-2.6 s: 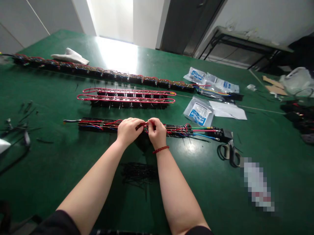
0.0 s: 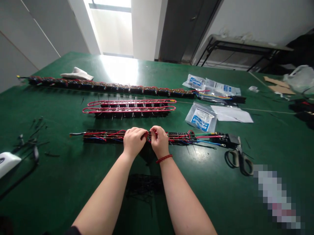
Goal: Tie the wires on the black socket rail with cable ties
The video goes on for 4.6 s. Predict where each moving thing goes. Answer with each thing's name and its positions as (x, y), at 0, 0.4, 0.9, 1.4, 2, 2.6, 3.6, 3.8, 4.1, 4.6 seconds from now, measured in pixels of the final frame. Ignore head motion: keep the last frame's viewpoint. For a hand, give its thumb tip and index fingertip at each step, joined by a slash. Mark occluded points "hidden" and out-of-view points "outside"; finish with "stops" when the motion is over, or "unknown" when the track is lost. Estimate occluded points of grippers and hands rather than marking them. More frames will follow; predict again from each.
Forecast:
bunch of black cable ties: (145, 185) (145, 185) (145, 185) (143, 185) (148, 188) (146, 190) (140, 191) (140, 191) (142, 194) (141, 196)
left hand: (144, 134)/(147, 134) (144, 134)/(147, 135) (139, 139)/(143, 136) (137, 190)/(133, 165) (146, 192)/(149, 174) (145, 190)/(148, 178) (125, 178)/(129, 173) (131, 179)/(129, 177) (131, 180)/(128, 184) (129, 177)/(127, 181)
right hand: (152, 130)/(150, 131) (152, 129)/(149, 130) (163, 164)/(159, 160) (150, 211)/(155, 171) (150, 194)/(150, 177) (152, 192)/(149, 180) (158, 185)/(154, 183) (159, 185)/(154, 183) (159, 186)/(154, 185) (158, 185)/(155, 186)

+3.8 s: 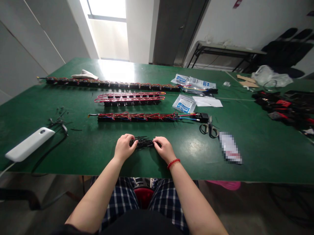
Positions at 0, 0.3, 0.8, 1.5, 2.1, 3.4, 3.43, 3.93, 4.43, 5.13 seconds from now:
left hand: (136, 141)/(135, 140) (136, 142)/(134, 144) (135, 140)/(133, 142) (152, 148)/(151, 151) (154, 150)/(154, 151) (159, 155)/(159, 157) (159, 156)/(159, 158) (159, 156)/(160, 159) (161, 157)/(160, 158) (139, 130)/(140, 132)
right hand: (155, 143)/(152, 142) (155, 143)/(152, 143) (155, 143)/(152, 143) (164, 139)/(163, 143) (157, 141)/(161, 147) (164, 136)/(165, 139) (164, 136)/(165, 139) (165, 136)/(165, 140) (165, 138)/(166, 141) (163, 139)/(164, 142)

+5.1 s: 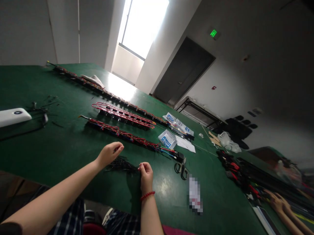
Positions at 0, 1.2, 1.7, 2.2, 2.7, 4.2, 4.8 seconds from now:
single black cable tie: hidden (138, 166) (140, 166) (140, 166) (140, 165) (141, 164) (139, 142)
left hand: (123, 147)/(122, 150) (123, 141)/(127, 132) (123, 141)/(127, 132) (123, 141)/(127, 132) (124, 140)/(127, 132) (131, 135)/(131, 131) (134, 134)/(133, 130)
right hand: (141, 163)/(140, 167) (141, 161)/(139, 164) (146, 160)/(144, 163) (145, 160)/(143, 163) (144, 160)/(142, 163) (144, 159)/(142, 164) (141, 138)/(139, 141)

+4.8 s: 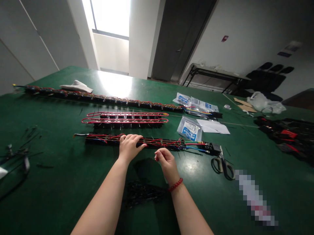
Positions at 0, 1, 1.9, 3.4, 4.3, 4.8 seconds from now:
single black cable tie: (156, 156) (154, 135) stops
left hand: (145, 143)/(143, 137) (140, 143)/(143, 137) (144, 146)/(146, 135) (146, 148)/(146, 139) (142, 143)/(147, 138) (139, 143)/(143, 142)
right hand: (156, 151)/(155, 154) (157, 136)/(155, 137) stops

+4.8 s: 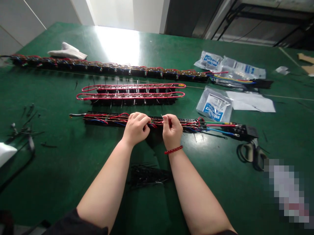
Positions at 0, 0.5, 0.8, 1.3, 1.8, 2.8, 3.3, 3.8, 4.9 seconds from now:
single black cable tie: (162, 117) (161, 118) (159, 118) (156, 119) (161, 118) (153, 120) (159, 118) (155, 119) (158, 118)
left hand: (145, 124)/(150, 123) (146, 124)/(150, 123) (146, 124)/(149, 126) (149, 123)/(151, 126) (148, 123)/(151, 121) (153, 122)/(151, 126) (143, 121)/(148, 120) (148, 125)/(152, 122) (150, 120)/(152, 121)
right hand: (165, 116)/(162, 119) (162, 116)/(160, 119) (160, 116)/(159, 120) (158, 117)/(157, 120) (163, 117)/(162, 119) (155, 120)/(154, 118) (160, 117)/(159, 115) (158, 119)/(159, 112) (160, 118)/(160, 117)

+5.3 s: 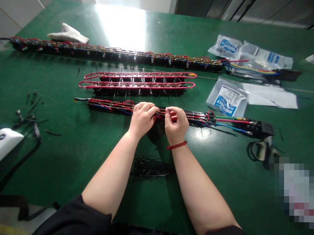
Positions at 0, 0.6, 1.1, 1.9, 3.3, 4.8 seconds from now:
single black cable tie: (165, 109) (161, 112) (161, 112) (160, 112) (159, 114) (159, 115)
left hand: (153, 114)/(158, 112) (154, 117)/(159, 111) (156, 116)/(159, 111) (149, 116)/(157, 110) (155, 116)/(156, 119) (153, 119)/(154, 124)
right hand: (167, 110)/(165, 110) (164, 112)/(159, 111) (163, 112)/(159, 112) stops

